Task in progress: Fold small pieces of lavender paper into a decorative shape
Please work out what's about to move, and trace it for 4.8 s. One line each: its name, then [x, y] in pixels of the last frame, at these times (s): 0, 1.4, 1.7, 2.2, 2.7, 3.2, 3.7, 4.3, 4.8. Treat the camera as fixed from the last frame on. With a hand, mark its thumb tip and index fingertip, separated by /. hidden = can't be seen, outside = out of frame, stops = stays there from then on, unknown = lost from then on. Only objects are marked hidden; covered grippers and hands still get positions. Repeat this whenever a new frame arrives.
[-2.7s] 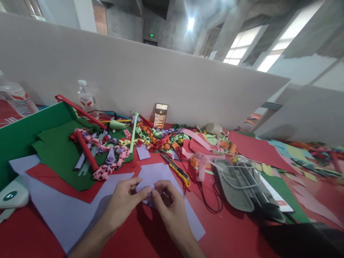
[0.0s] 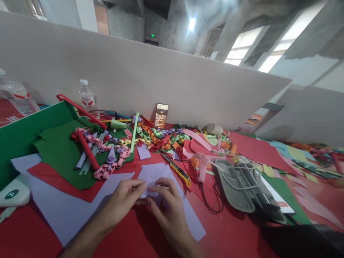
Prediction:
small folded lavender paper: [150, 191] [150, 195] [149, 189] [151, 187] [153, 187] [152, 185] [148, 182] [153, 183] [152, 184]
left hand: [152, 184]/[154, 192] [155, 197]/[154, 203] [153, 194]/[154, 193] [153, 188]/[154, 182] [153, 186]/[150, 187] [152, 181]/[148, 177] [152, 182]/[152, 186] [153, 182]/[153, 183] [151, 182]/[152, 181]
right hand: [153, 198]/[148, 191] [154, 190]/[156, 188] [151, 192]/[151, 185] [153, 189]/[151, 194] [157, 187]/[156, 186] [160, 189]/[158, 176] [158, 195]/[151, 185] [164, 185]/[163, 174] [162, 186]/[157, 179]

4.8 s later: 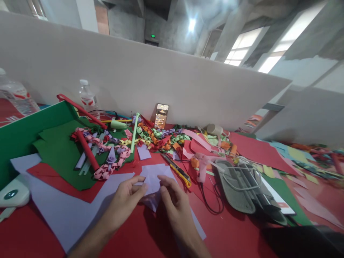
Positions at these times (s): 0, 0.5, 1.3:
small folded lavender paper: [152, 184] [147, 190] [151, 188]
left hand: [151, 183]/[152, 181] [148, 186]/[152, 189] [155, 194]/[153, 183]
right hand: [162, 187]/[157, 179] [155, 198]/[145, 195] [154, 190]/[157, 184]

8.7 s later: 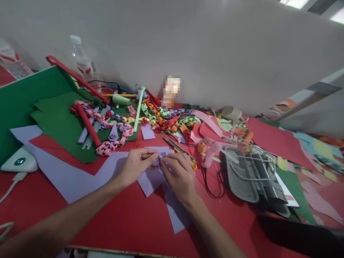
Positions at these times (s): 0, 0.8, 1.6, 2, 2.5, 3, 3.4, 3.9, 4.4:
left hand: [161, 154]/[162, 154] [161, 153]/[161, 155] [164, 157]/[161, 162] [163, 153]/[162, 158] [163, 157]/[163, 161] [161, 154]/[162, 158] [163, 157]/[161, 154] [158, 150]/[158, 145] [158, 151]/[157, 147]
right hand: [163, 161]/[161, 161] [169, 157]/[167, 152] [165, 158]/[167, 167] [166, 156]/[168, 165] [168, 156]/[168, 156] [167, 156]/[166, 153] [167, 156]/[166, 158] [168, 160]/[164, 161] [162, 163]/[160, 160]

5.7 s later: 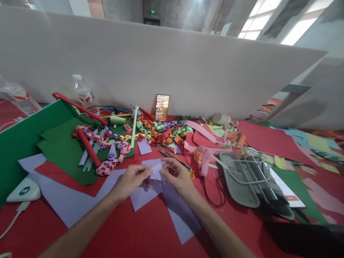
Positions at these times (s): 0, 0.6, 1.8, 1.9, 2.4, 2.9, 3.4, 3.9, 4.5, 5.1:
left hand: [155, 168]/[154, 179] [154, 167]/[151, 173] [154, 168]/[158, 169] [152, 165]/[158, 169] [154, 166]/[159, 166] [156, 169]/[160, 173] [156, 170]/[157, 169] [157, 170]/[159, 171] [150, 164]/[152, 166] [149, 164]/[150, 165]
right hand: [161, 170]/[161, 162] [164, 167]/[162, 165] [159, 174]/[157, 168] [160, 173]/[158, 167] [163, 171]/[162, 162] [161, 172]/[160, 163] [161, 174]/[157, 175] [159, 177]/[155, 174] [159, 177]/[156, 172] [161, 173]/[161, 163]

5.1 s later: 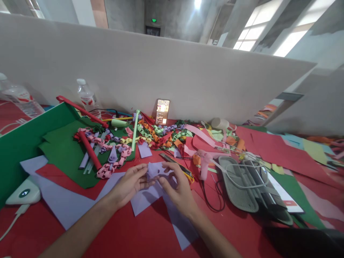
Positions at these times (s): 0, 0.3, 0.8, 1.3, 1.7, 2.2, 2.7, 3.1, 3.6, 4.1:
small folded lavender paper: [154, 171] [140, 171] [150, 174] [152, 178] [138, 174] [151, 174] [154, 177] [153, 176] [154, 175] [157, 174]
left hand: [150, 167]/[151, 168] [148, 166]/[147, 169] [152, 167]/[152, 170] [156, 172]/[155, 174] [144, 167]/[142, 170] [150, 168]/[149, 170] [154, 170]/[156, 176] [154, 170]/[158, 171] [153, 172]/[154, 167] [155, 173]/[155, 168]
right hand: [162, 177]/[162, 166] [163, 176]/[160, 168] [159, 184]/[153, 177] [156, 183]/[154, 178] [157, 182]/[155, 170] [157, 182]/[157, 172] [159, 175]/[161, 183] [160, 179]/[157, 178] [160, 174]/[161, 179] [160, 174]/[161, 178]

